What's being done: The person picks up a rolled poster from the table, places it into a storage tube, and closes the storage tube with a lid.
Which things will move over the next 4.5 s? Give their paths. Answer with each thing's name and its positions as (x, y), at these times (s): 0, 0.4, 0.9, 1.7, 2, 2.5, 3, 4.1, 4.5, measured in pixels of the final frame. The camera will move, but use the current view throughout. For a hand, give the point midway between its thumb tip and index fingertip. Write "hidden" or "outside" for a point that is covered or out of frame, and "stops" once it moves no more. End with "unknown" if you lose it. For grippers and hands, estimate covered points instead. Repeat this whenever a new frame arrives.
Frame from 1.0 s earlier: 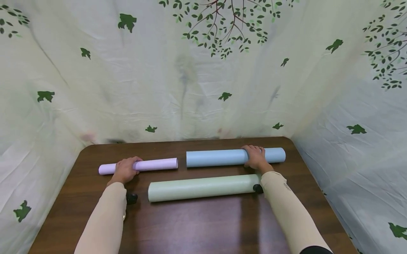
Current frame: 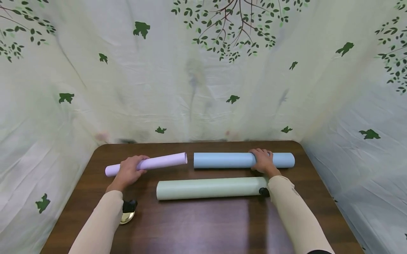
lavender rolled poster: (147, 164) (148, 162) (147, 162) (146, 165) (147, 166) (149, 168) (153, 171) (161, 171) (167, 171)
left hand: (141, 165) (142, 164) (142, 163) (141, 165) (141, 166) (143, 169) (149, 170) (159, 171) (165, 171)

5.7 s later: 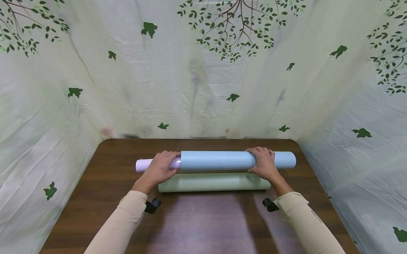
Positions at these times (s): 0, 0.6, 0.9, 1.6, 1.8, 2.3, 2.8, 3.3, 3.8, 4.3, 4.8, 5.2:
lavender rolled poster: (175, 164) (176, 162) (174, 160) (164, 160) (164, 161) (163, 161) (164, 161) (165, 162) (169, 163) (171, 163) stops
left hand: (173, 162) (174, 162) (172, 159) (141, 155) (140, 157) (137, 159) (139, 158) (145, 158) (152, 160) (157, 160) (161, 161) (165, 161)

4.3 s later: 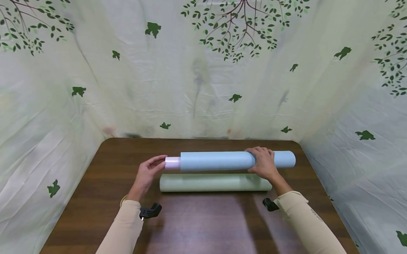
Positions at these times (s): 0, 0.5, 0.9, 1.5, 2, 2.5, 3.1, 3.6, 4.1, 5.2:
gold metal lid: (125, 201) (125, 201) (125, 201) (125, 201) (125, 201) (125, 201) (125, 201) (128, 202) (129, 201) (138, 187)
left hand: (159, 160) (163, 160) (167, 160) (171, 161) (171, 161) (137, 173) (124, 197) (126, 202) (126, 201) (136, 185)

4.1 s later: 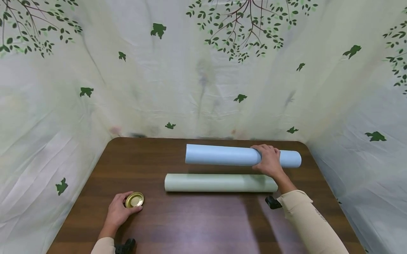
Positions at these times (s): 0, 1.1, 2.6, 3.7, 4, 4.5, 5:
gold metal lid: (135, 200) (144, 187) (165, 163) (179, 159) stops
left hand: (132, 200) (141, 184) (163, 164) (175, 160) stops

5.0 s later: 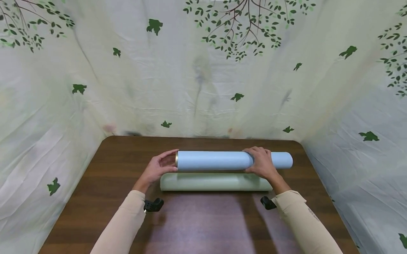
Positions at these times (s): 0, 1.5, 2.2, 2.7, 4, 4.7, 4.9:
light blue storage tube: (235, 160) (234, 157) (234, 158) (230, 153) (224, 148) (221, 154) (221, 155)
left hand: (172, 159) (172, 156) (174, 156) (178, 152) (183, 149) (182, 154) (182, 154)
right hand: (237, 161) (236, 158) (236, 158) (233, 154) (226, 147) (222, 153) (222, 153)

